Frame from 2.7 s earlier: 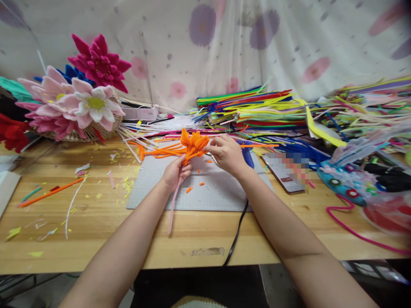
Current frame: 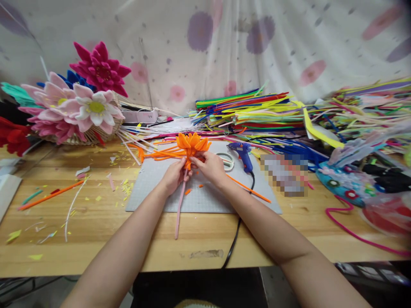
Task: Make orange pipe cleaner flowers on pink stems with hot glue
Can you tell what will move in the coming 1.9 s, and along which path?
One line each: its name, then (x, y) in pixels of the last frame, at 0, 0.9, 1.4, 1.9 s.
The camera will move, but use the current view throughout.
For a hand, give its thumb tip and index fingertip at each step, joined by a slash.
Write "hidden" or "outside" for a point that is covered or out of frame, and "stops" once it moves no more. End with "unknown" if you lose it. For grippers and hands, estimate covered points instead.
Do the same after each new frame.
orange pipe cleaner flower on pink stem: (191, 148) (179, 127) (196, 121) hidden
long orange pipe cleaner: (238, 182) (228, 173) (208, 178) hidden
left hand: (189, 156)/(194, 164) (185, 146)/(180, 140) (201, 136)/(205, 135) unknown
right hand: (190, 157)/(192, 158) (192, 157)/(187, 157) (203, 153)/(199, 152) unknown

